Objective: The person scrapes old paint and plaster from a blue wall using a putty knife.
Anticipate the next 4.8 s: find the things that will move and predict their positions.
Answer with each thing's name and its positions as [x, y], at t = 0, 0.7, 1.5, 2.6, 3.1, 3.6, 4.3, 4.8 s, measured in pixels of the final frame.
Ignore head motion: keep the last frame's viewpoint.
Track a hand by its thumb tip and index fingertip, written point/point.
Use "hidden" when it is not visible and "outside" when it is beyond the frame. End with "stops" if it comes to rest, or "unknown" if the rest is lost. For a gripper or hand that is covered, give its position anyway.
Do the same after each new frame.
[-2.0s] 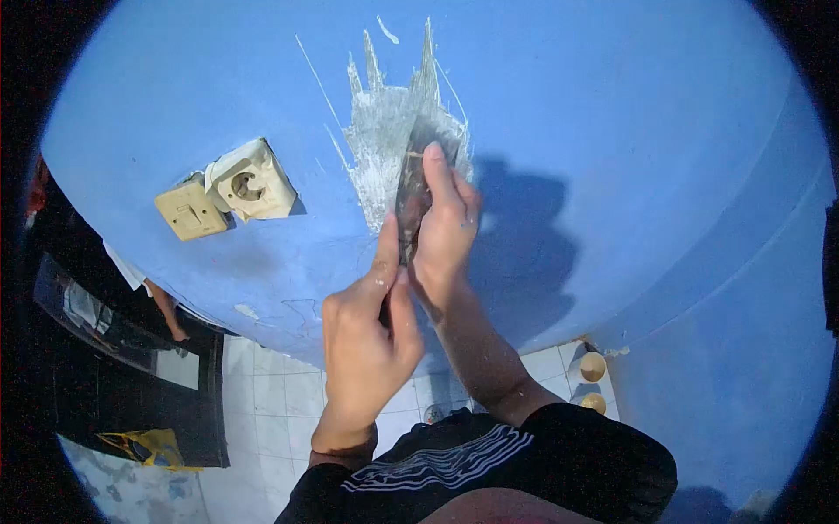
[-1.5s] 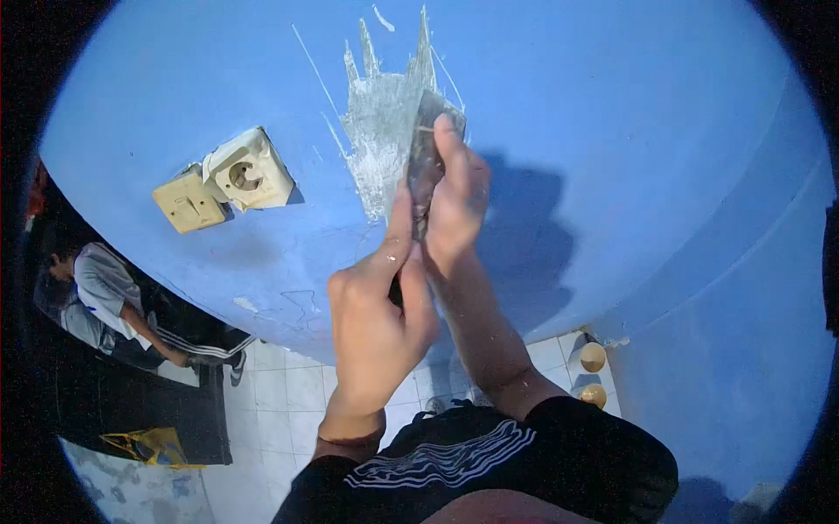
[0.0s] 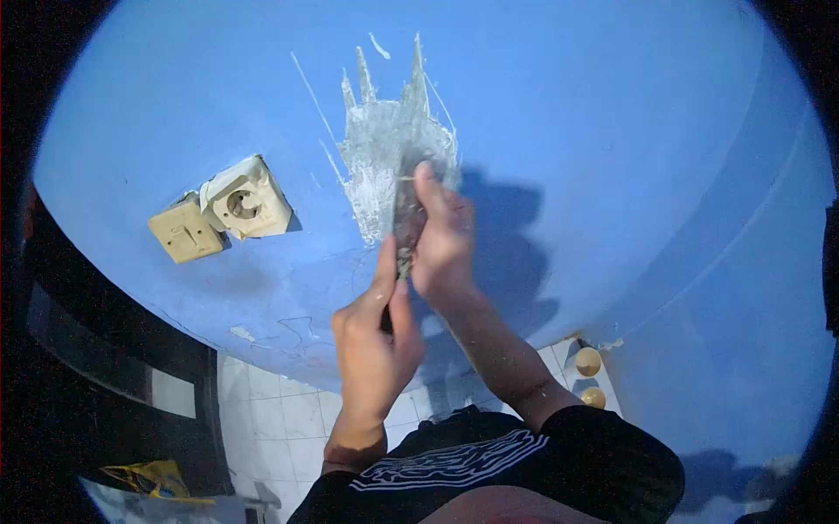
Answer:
metal putty knife with black handle: [408, 233] [416, 214] [390, 236] [432, 179] [401, 229] [423, 225] [431, 233] [436, 234]
left hand: [398, 288]/[392, 240] [405, 264]/[397, 212] [377, 291]/[369, 252] [416, 229]/[409, 193] [388, 280]/[380, 233] [416, 244]/[404, 204] [434, 255]/[416, 218] [440, 251]/[416, 215]
right hand: [435, 163]/[415, 199] [454, 133]/[433, 166] [422, 154]/[399, 178] [476, 116]/[449, 148] [432, 162]/[412, 200] [439, 151]/[434, 204] [444, 157]/[433, 207] [444, 157]/[437, 206]

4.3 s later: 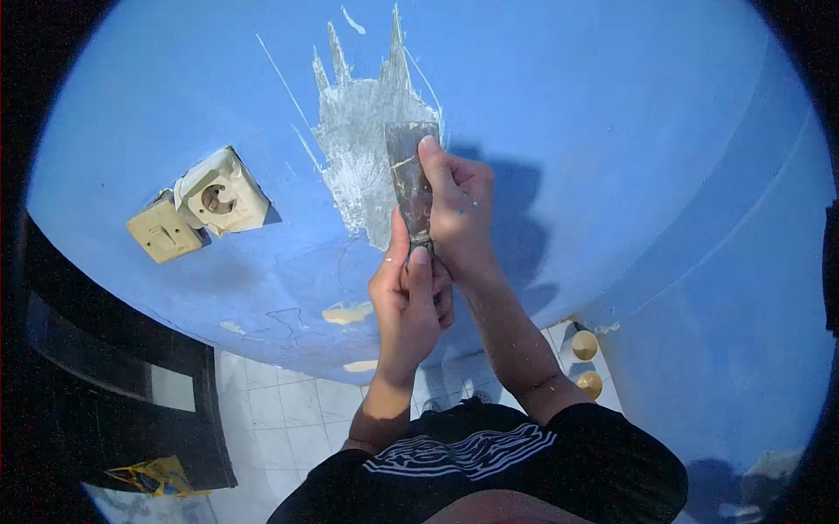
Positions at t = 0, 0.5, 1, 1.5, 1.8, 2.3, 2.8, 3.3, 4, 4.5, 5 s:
metal putty knife with black handle: [417, 221] [421, 223] [417, 209] [409, 209] [411, 189] [405, 214] [400, 206] [398, 229] [386, 198] [383, 210] [374, 200]
left hand: [420, 246]/[401, 205] [426, 242]/[401, 202] [420, 235]/[402, 191] [410, 239]/[396, 194] [409, 220]/[397, 177] [404, 243]/[394, 201] [396, 229]/[398, 193] [390, 249]/[397, 206] [369, 254]/[361, 207] [366, 255]/[364, 213] [351, 260]/[351, 215]
right hand: [430, 139]/[418, 193] [429, 139]/[423, 193] [432, 123]/[421, 181] [428, 123]/[410, 174] [435, 106]/[409, 150] [425, 130]/[404, 168] [419, 131]/[400, 163] [423, 138]/[405, 185] [426, 120]/[400, 166] [428, 124]/[400, 179] [410, 122]/[388, 181]

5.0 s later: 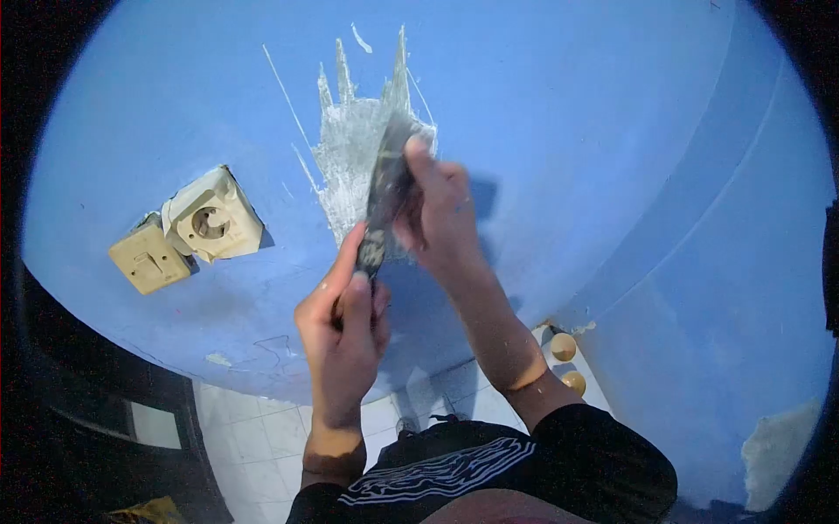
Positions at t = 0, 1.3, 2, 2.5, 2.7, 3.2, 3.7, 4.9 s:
metal putty knife with black handle: [379, 219] [380, 239] [366, 236] [387, 216] [367, 231] [362, 231] [372, 220] [380, 229]
left hand: [361, 280]/[354, 235] [367, 291]/[362, 240] [351, 285]/[351, 233] [370, 278]/[373, 215] [357, 295]/[353, 237] [352, 300]/[343, 241] [364, 289]/[356, 230] [375, 289]/[372, 232]
right hand: [411, 142]/[390, 200] [421, 151]/[396, 200] [408, 145]/[386, 182] [421, 129]/[400, 167] [404, 142]/[378, 175] [402, 148]/[372, 185] [420, 129]/[385, 170] [420, 133]/[390, 170]

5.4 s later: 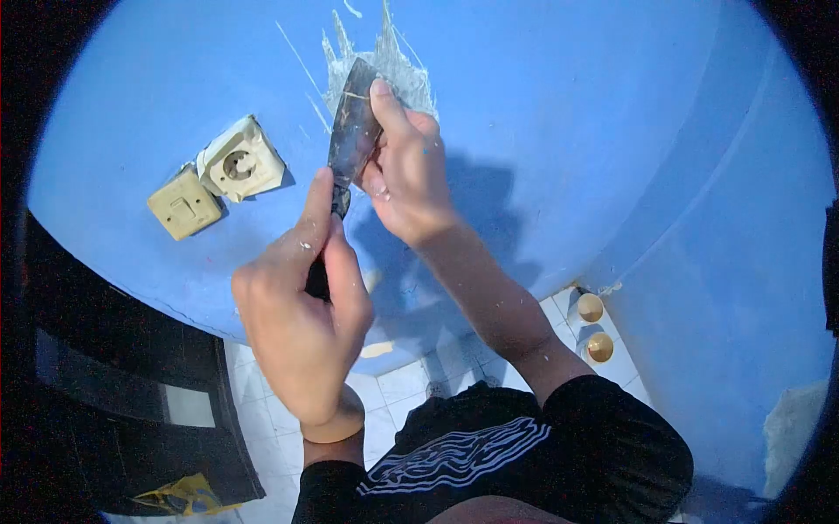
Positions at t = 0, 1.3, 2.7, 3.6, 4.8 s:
metal putty knife with black handle: [343, 176] [376, 131] [377, 169] [371, 168] [414, 130]
left hand: [332, 222]/[326, 169] [361, 171]/[369, 132] [371, 209]/[365, 171] [366, 206]/[363, 173] [403, 169]/[401, 134]
right hand: [385, 81]/[357, 123] [409, 69]/[396, 100] [405, 87]/[387, 126] [397, 91]/[384, 133] [441, 66]/[430, 108]

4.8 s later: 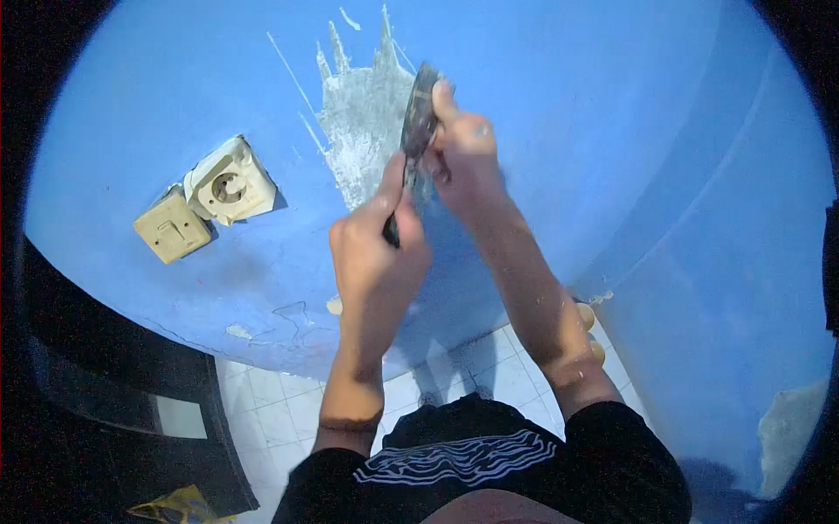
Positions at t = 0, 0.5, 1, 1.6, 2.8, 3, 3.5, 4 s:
metal putty knife with black handle: [413, 153] [373, 177] [405, 152] [361, 184] [362, 172] [378, 148] [369, 155] [365, 169]
left hand: [402, 197]/[400, 159] [356, 221]/[353, 180] [385, 201]/[388, 156] [340, 220]/[329, 198] [346, 198]/[344, 192] [356, 191]/[354, 183] [351, 196]/[352, 192] [351, 202]/[348, 192]
right hand: [442, 84]/[430, 129] [498, 341]/[497, 336] [524, 408]/[529, 403] [331, 190]/[333, 177] [320, 170]/[357, 150] [331, 154]/[373, 135] [323, 177]/[364, 153] [321, 180]/[362, 154]

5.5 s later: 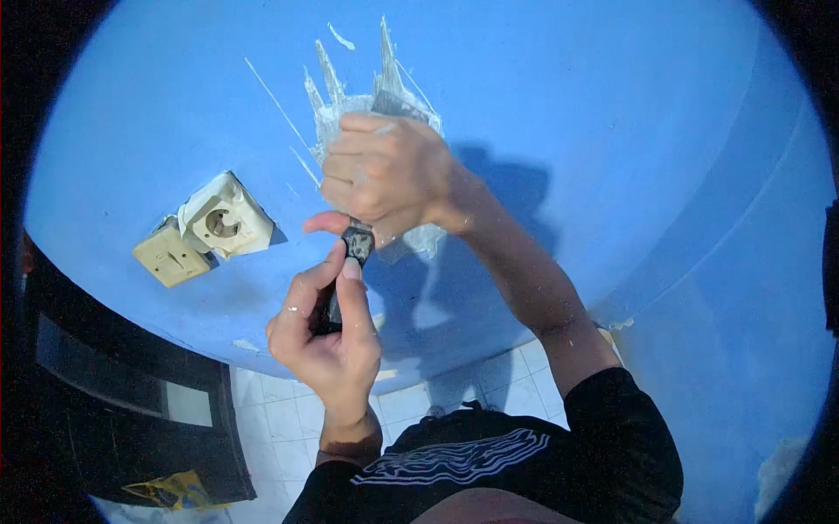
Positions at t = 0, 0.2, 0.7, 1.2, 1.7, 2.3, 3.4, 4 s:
metal putty knife with black handle: [366, 217] [367, 214] [364, 211] [376, 224] [364, 215] [374, 207] [383, 216] [385, 212]
left hand: [346, 265]/[343, 251] [347, 263]/[344, 248] [355, 258]/[349, 244] [357, 265]/[354, 250] [344, 262]/[343, 252] [351, 268]/[346, 225] [368, 271]/[392, 284] [372, 267]/[390, 280]
right hand: [319, 229]/[360, 191] [319, 230]/[360, 192] [329, 224]/[364, 187] [329, 217]/[362, 191] [331, 224]/[356, 202] [339, 221]/[366, 195] [332, 234]/[378, 200] [339, 228]/[377, 194]

